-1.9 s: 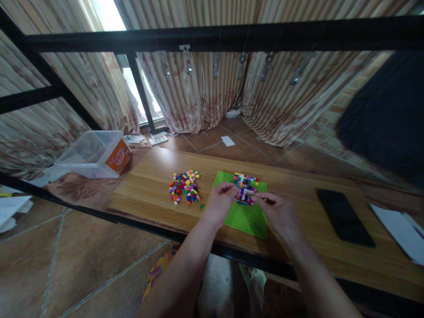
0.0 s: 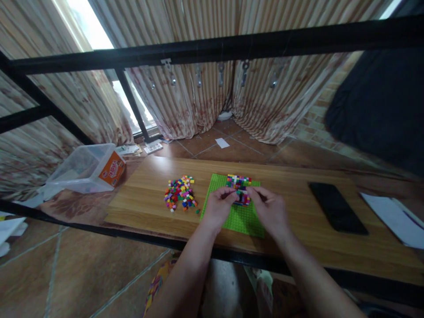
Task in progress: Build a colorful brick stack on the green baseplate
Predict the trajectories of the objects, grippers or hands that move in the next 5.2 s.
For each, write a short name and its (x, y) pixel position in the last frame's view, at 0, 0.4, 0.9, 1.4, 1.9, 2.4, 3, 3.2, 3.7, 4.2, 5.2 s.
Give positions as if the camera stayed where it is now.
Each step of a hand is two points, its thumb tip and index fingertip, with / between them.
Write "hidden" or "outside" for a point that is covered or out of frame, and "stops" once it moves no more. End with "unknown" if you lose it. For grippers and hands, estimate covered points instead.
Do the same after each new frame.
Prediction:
small purple brick: hidden hidden hidden hidden hidden hidden (247, 193) (257, 193) (249, 192) (246, 192) hidden
left hand: (240, 193)/(239, 194) (247, 197)/(244, 199) (248, 197)/(245, 200) (236, 188)/(232, 191) (236, 188)/(232, 191) (240, 190)/(236, 194) (250, 194)/(249, 194) (237, 186)/(237, 191) (228, 188)/(228, 191) (228, 190)/(229, 196) (212, 175)/(230, 180)
right hand: (248, 190)/(243, 192) (245, 194)/(243, 196) (246, 195)/(244, 198) (248, 196)/(245, 196) (244, 192)/(243, 194) (245, 196)/(241, 200) (248, 195)/(245, 194) (257, 194)/(255, 194) (247, 195)/(246, 195) (244, 191)/(248, 193) (250, 192)/(246, 191)

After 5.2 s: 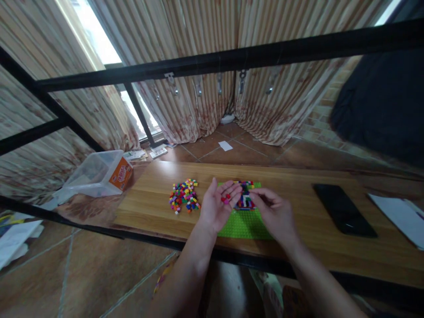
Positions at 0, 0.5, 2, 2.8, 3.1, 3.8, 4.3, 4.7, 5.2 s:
small magenta brick: (227, 201) (236, 207) hidden hidden hidden (230, 200) (237, 201) (238, 198) (247, 198)
small red brick: (223, 200) (234, 205) hidden hidden hidden (226, 198) hidden hidden hidden
left hand: (214, 178)/(231, 182) (226, 181)/(245, 188) (232, 200)/(235, 199) (233, 201)/(236, 200) (234, 201)/(236, 199) (217, 180)/(231, 185) (239, 193)/(238, 201) (234, 191)/(234, 199) (226, 194)/(229, 197)
right hand: (252, 194)/(248, 194) (239, 203)/(233, 203) (239, 202)/(236, 204) (240, 199)/(238, 202) (240, 202)/(236, 203) (231, 205)/(230, 200) (239, 200)/(235, 200) (239, 200)/(237, 199) (248, 199)/(244, 195)

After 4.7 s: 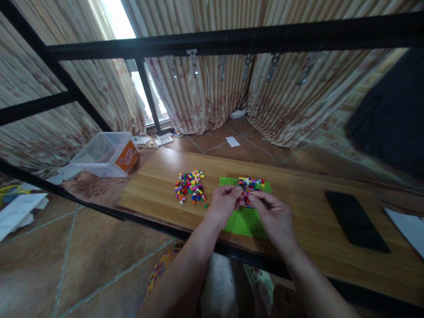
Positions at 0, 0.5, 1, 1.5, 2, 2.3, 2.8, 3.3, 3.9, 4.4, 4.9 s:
left hand: (245, 187)/(243, 196) (234, 189)/(237, 193) (235, 191)/(238, 196) (236, 194)/(240, 200) (237, 194)/(241, 200) (236, 195)/(240, 198) (240, 189)/(240, 195) (254, 192)/(253, 191) (234, 192)/(237, 190) (238, 196)/(240, 195) (238, 198)/(242, 197)
right hand: (250, 197)/(247, 196) (258, 197)/(253, 193) (249, 200)/(245, 201) (248, 198)/(246, 200) (249, 199)/(247, 200) (248, 203)/(245, 201) (247, 203)/(242, 202) (256, 196)/(248, 192) (255, 197)/(250, 197) (251, 195)/(248, 198) (251, 202)/(245, 199)

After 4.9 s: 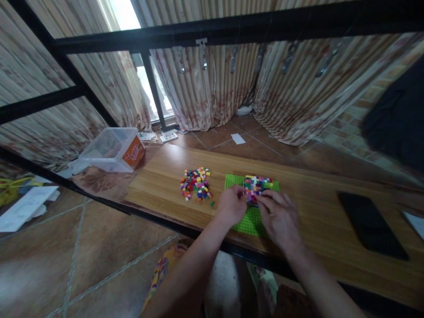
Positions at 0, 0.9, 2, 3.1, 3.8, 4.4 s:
left hand: (245, 196)/(249, 196) (181, 184)/(176, 178) (192, 197)/(193, 187) (193, 193)/(200, 186) (226, 191)/(230, 187) (245, 194)/(248, 191)
right hand: (258, 201)/(252, 197) (204, 208)/(206, 192) (198, 193)/(199, 186) (200, 186)/(197, 185) (271, 191)/(267, 192) (262, 192)/(263, 196)

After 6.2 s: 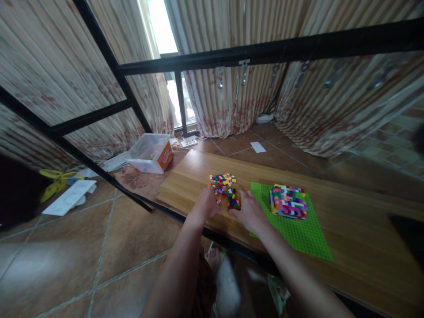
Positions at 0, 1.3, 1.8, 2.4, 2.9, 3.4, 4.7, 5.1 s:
left hand: (220, 205)/(221, 196) (226, 211)/(233, 202) (227, 209)/(233, 202) (229, 207)/(236, 199) (212, 184)/(212, 178) (207, 176)/(208, 179) (218, 186)/(217, 188) (218, 187)/(218, 188)
right hand: (232, 210)/(235, 195) (233, 211)/(229, 199) (232, 207)/(226, 202) (227, 199)/(217, 197) (224, 196)/(232, 182) (221, 192)/(224, 191) (222, 193)/(224, 194) (223, 194)/(221, 195)

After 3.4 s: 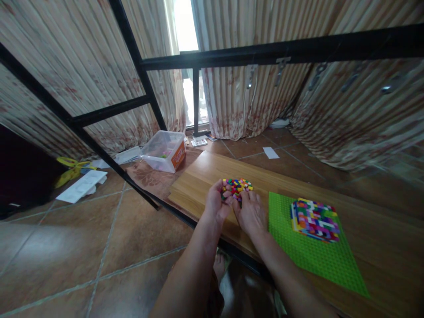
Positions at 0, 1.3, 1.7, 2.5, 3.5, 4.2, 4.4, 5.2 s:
handful of colorful bricks: hidden (231, 199) (232, 202) (244, 198) (285, 214) (287, 207) (292, 208) (292, 208)
small orange brick: hidden hidden hidden hidden (325, 206) (357, 242) (354, 236) (344, 233)
left hand: (223, 181)/(225, 185) (234, 192)/(233, 195) (234, 194)/(233, 195) (236, 187)/(244, 189) (278, 197)/(286, 194) (282, 192)/(292, 191) (285, 191)/(296, 191) (285, 192)/(297, 192)
right hand: (236, 199)/(239, 198) (237, 200)/(238, 201) (238, 202)/(235, 202) (263, 176)/(257, 188) (352, 171)/(316, 185) (362, 238)/(354, 234) (361, 236)/(351, 230) (347, 234)/(336, 227)

